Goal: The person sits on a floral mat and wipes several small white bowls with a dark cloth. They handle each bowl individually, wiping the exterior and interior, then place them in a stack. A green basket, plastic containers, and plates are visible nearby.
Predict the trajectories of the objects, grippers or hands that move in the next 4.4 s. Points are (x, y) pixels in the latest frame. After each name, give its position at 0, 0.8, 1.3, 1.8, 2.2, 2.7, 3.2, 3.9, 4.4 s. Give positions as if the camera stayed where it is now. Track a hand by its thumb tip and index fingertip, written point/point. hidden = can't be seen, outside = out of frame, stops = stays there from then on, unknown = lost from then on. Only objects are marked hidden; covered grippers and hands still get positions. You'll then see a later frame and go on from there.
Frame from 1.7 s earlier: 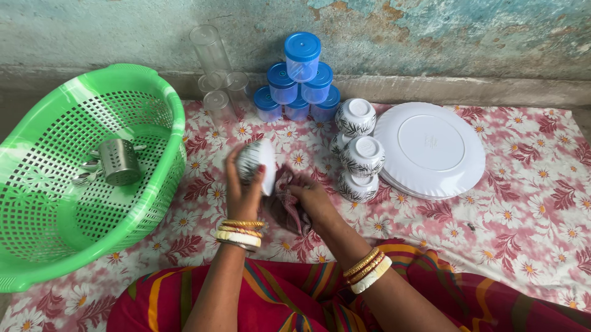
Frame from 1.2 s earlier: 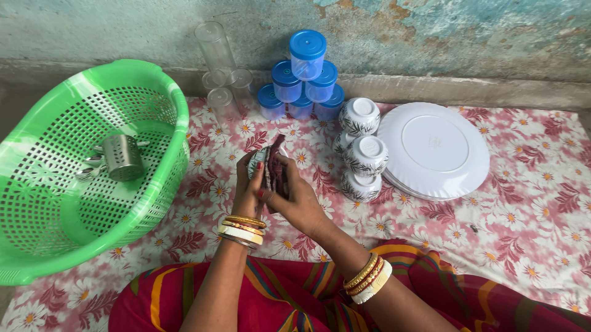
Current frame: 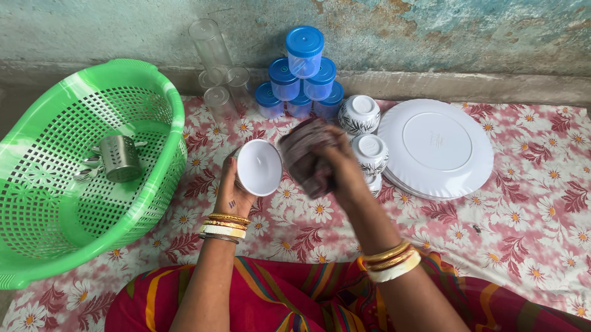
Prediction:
small white bowl with leaf pattern: (259, 168) (277, 182) (270, 171) (277, 174) (273, 169) (280, 173) (274, 167) (280, 169) (271, 168)
dark maroon checked cloth: (305, 157) (288, 197) (272, 185) (294, 203) (270, 174) (295, 201) (275, 169) (290, 207) (274, 173)
left hand: (229, 161)/(243, 151) (279, 179)/(275, 160) (255, 168)/(260, 158) (269, 173)/(272, 155) (249, 161)/(266, 166) (272, 173)/(273, 156) (248, 167)/(270, 166) (268, 171)/(274, 157) (246, 166)/(267, 164)
right hand: (321, 150)/(324, 130) (284, 195)/(282, 187) (259, 193)/(270, 181) (293, 164)/(287, 174) (257, 203)/(269, 185) (295, 160)/(290, 168) (266, 198)/(271, 179) (279, 166)/(279, 161) (268, 200)/(268, 181)

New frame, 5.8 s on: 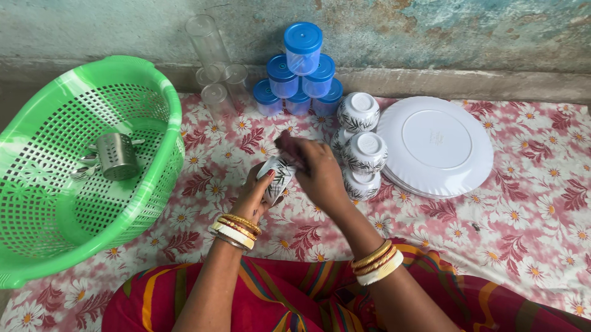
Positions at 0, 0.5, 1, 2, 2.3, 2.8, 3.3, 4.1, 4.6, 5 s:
small white bowl with leaf pattern: (276, 179) (288, 174) (287, 174) (262, 169) (276, 170) (271, 165) (256, 163) (280, 176) (265, 166) (276, 173)
dark maroon checked cloth: (290, 149) (313, 150) (315, 176) (280, 177) (282, 182) (294, 179) (275, 188) (294, 206) (301, 168) (288, 196)
left hand: (270, 175)/(272, 165) (272, 168)/(278, 155) (282, 177)/(278, 155) (261, 167)/(262, 156) (271, 171)/(269, 158) (272, 172)/(263, 150) (246, 164)/(243, 151) (288, 182)/(274, 155) (259, 165)/(250, 146) (271, 172)/(267, 156)
right hand: (299, 168)/(290, 137) (308, 163)/(319, 140) (302, 162)/(312, 148) (280, 182)/(276, 158) (283, 184)/(281, 163) (294, 168)/(285, 171) (282, 190)/(272, 173) (285, 182)/(286, 169) (310, 155)/(305, 145) (282, 186)/(279, 180)

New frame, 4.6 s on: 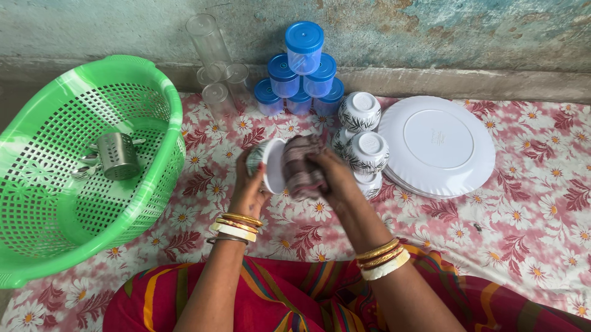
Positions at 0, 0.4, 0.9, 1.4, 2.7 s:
small white bowl with leaf pattern: (267, 165) (278, 173) (291, 159) (276, 171) (274, 164)
dark maroon checked cloth: (303, 167) (290, 196) (302, 187) (266, 178) (289, 191)
left hand: (261, 164)/(252, 145) (273, 171)/(269, 155) (277, 172)/(279, 162) (247, 162)/(265, 173) (265, 164)/(274, 160)
right hand: (312, 155)/(307, 144) (284, 186)/(281, 179) (304, 160)/(300, 151) (263, 204)/(264, 186) (280, 171)/(277, 167)

